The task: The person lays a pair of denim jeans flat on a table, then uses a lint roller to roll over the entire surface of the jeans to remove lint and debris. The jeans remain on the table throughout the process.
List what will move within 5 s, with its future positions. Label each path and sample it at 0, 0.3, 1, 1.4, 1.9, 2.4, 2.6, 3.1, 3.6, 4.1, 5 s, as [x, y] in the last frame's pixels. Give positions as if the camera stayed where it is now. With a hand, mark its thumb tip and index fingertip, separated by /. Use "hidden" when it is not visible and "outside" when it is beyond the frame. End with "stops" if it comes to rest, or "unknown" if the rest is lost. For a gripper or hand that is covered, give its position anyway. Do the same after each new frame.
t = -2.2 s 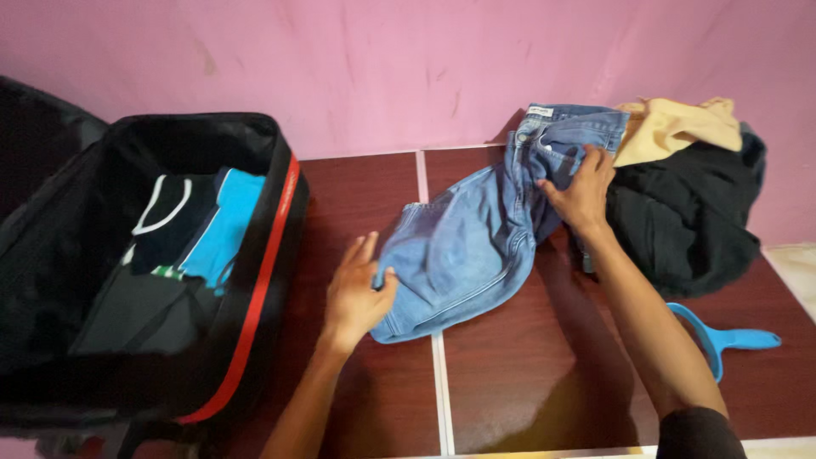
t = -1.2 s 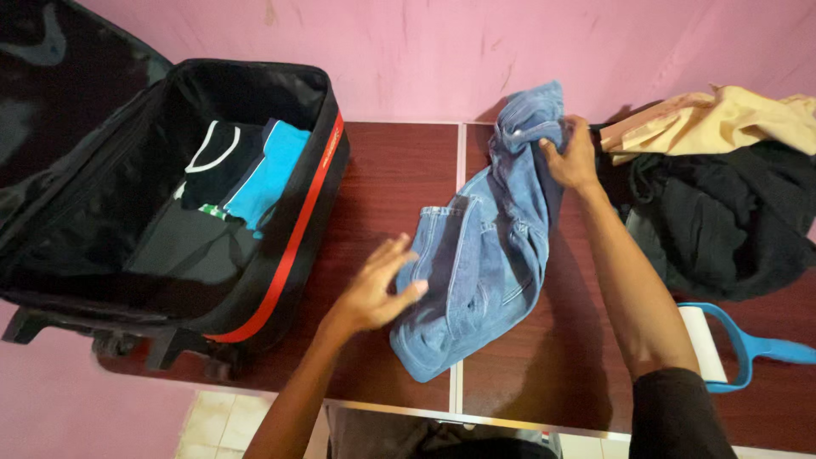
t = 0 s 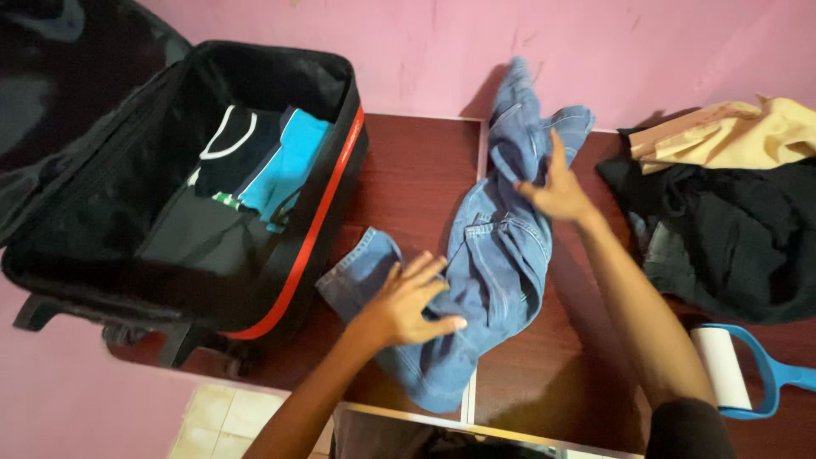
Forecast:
blue denim jeans: [491, 255] [478, 265] [477, 261] [470, 268] [467, 235] [479, 202] [481, 205] [495, 201] [493, 202] [492, 194] [487, 204]
left hand: [458, 327]/[440, 284] [449, 333]/[429, 310] [488, 231]/[465, 183] [500, 219]/[464, 185] [447, 182]/[424, 148] [401, 189]/[398, 151] [435, 214]/[422, 178] [479, 247]/[501, 237] [467, 238]/[487, 230] [372, 196]/[392, 185] [442, 288]/[448, 251]
right hand: [521, 186]/[556, 132] [473, 198]/[475, 171] [534, 200]/[553, 180] [496, 189]/[509, 181] [517, 164]/[516, 170] [588, 137]/[625, 108] [549, 204]/[561, 184] [532, 258]/[520, 227] [544, 244]/[525, 227] [668, 173]/[662, 159] [523, 291]/[533, 240]

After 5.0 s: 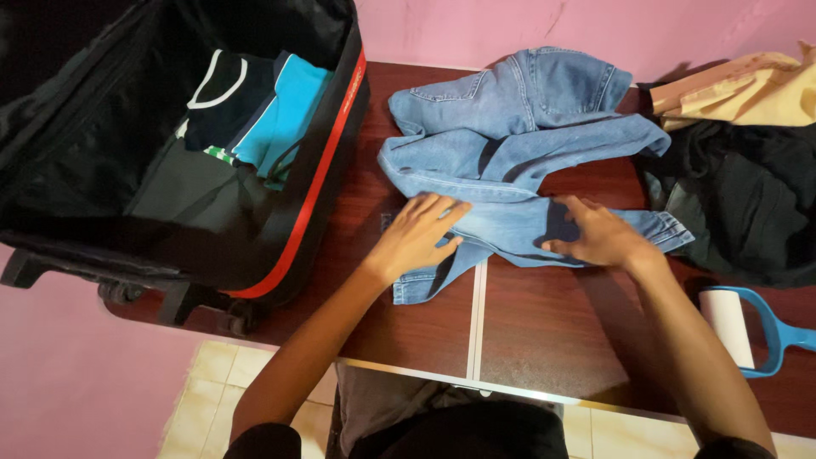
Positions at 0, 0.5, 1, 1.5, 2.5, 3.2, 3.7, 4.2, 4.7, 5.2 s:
blue denim jeans: [510, 153] [510, 154] [497, 160] [501, 162] [529, 159] [530, 166] [547, 181] [528, 177] [534, 182] [518, 178]
left hand: [458, 242]/[466, 203] [431, 238]/[430, 181] [430, 229]/[438, 199] [441, 310]/[456, 256] [490, 282]/[491, 227] [603, 294]/[624, 264] [587, 308]/[582, 281] [585, 327]/[603, 275] [576, 337]/[597, 287] [557, 345]/[575, 284]
right hand: [543, 245]/[556, 193] [554, 223]/[562, 194] [466, 273]/[452, 240] [528, 230]/[513, 214] [757, 296]/[726, 270] [678, 374]/[706, 296] [697, 442]/[712, 399] [657, 402]/[682, 364] [680, 400]/[686, 370] [726, 352]/[758, 343]

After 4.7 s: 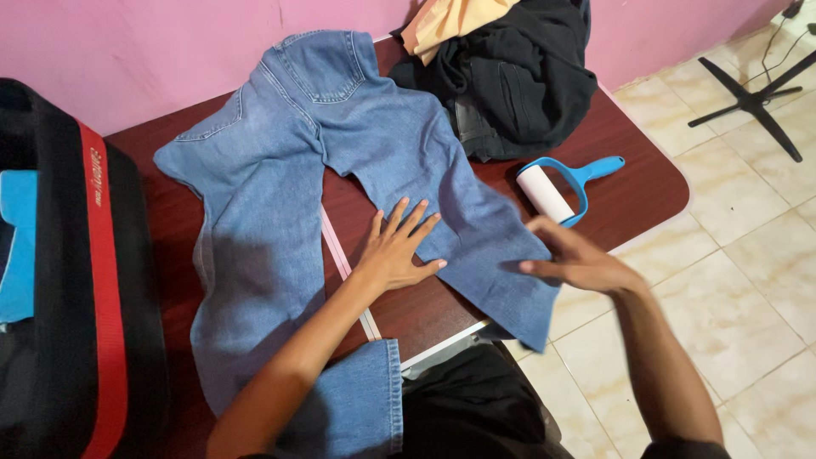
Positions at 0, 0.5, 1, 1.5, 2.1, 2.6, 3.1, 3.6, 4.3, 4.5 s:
blue denim jeans: [324, 159] [308, 163] [260, 199] [296, 179] [313, 207] [335, 214] [352, 214] [330, 204] [338, 214] [336, 210]
left hand: [441, 266]/[435, 216] [429, 284]/[414, 225] [299, 402]/[231, 353] [288, 357]/[249, 325] [288, 317]/[271, 292] [203, 142]/[186, 126] [257, 155]/[262, 159] [203, 116]/[174, 91] [200, 136]/[181, 146] [191, 126]/[183, 134]
right hand: [522, 270]/[516, 244] [529, 214]/[545, 193] [308, 270]/[285, 232] [299, 244]/[277, 209] [397, 237]/[390, 194] [351, 98]/[361, 65] [332, 113]/[337, 82] stops

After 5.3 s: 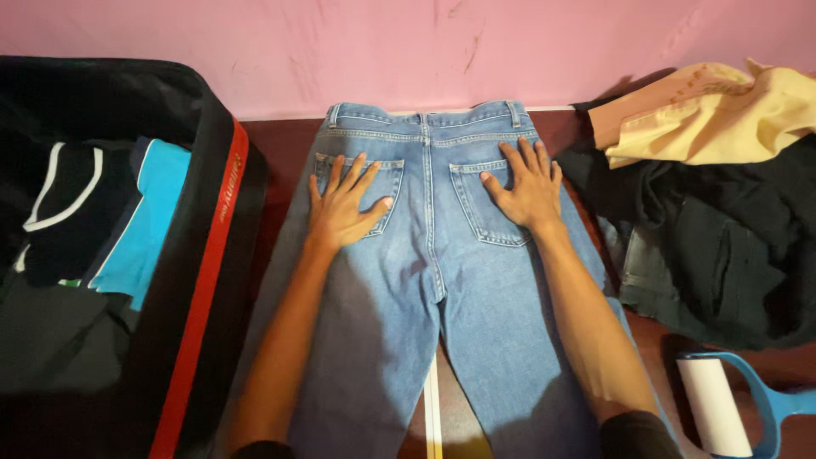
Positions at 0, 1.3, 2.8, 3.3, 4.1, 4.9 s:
blue denim jeans: [436, 287] [426, 276] [415, 295] stops
blue lint roller: [746, 405] [746, 405] [645, 385] [578, 297] [543, 168] [503, 176]
left hand: [392, 202]/[378, 160] [503, 311]/[504, 263] outside/[512, 396] [502, 431]/[487, 352] [434, 218]/[421, 177] [431, 222]/[420, 181]
right hand: [485, 176]/[505, 143] [699, 316]/[715, 300] [651, 367]/[701, 328] [584, 276]/[678, 216] [573, 118]/[624, 78] [501, 146]/[526, 91]

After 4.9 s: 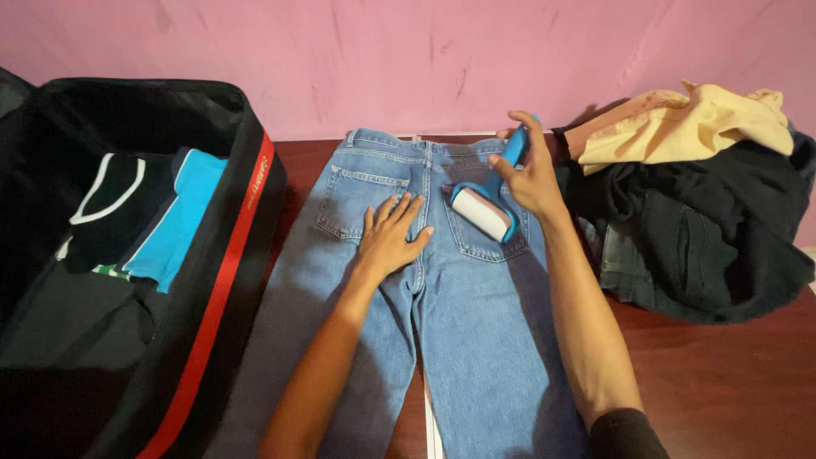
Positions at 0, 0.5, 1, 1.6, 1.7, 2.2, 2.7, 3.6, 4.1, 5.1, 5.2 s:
blue lint roller: [492, 189] [484, 189] [483, 186] [497, 192] [504, 179] [509, 172] [498, 171] [488, 211] [504, 205] [489, 242] [485, 239]
right hand: [490, 162]/[509, 116] [468, 178]/[478, 144] [471, 179]/[483, 154] [490, 195]/[505, 149] [496, 188]/[512, 145] [503, 176]/[510, 139] [492, 176]/[498, 149] [480, 224]/[476, 186] [497, 211]/[494, 172] [485, 252]/[467, 216] [486, 250]/[468, 216]

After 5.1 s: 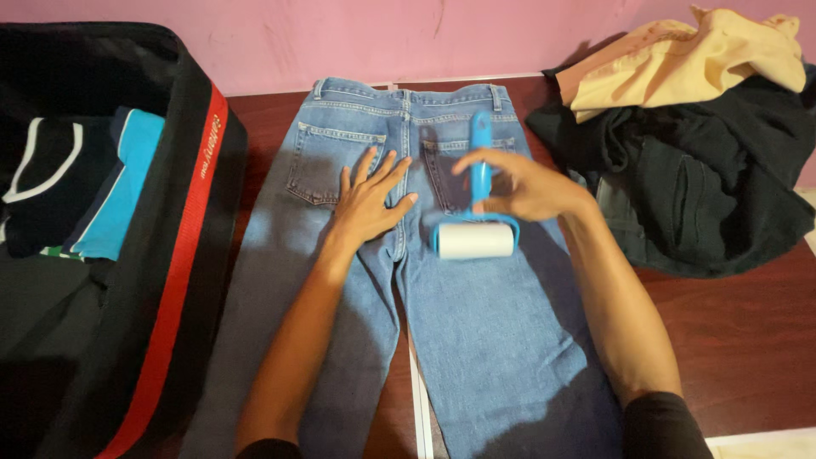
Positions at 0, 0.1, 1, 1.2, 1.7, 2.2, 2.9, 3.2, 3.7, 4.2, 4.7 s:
blue lint roller: [478, 204] [474, 200] [456, 209] [453, 218] [496, 230] [532, 198] [517, 245] [505, 241] [483, 234] [467, 257] [472, 230]
right hand: [474, 214]/[453, 176] [474, 211]/[454, 174] [455, 222]/[436, 189] [450, 236]/[432, 203] [489, 241]/[482, 195] [528, 211]/[521, 169] [514, 252]/[494, 212] [506, 252]/[484, 213] [483, 251]/[467, 209] [466, 276]/[448, 231] [471, 251]/[453, 215]

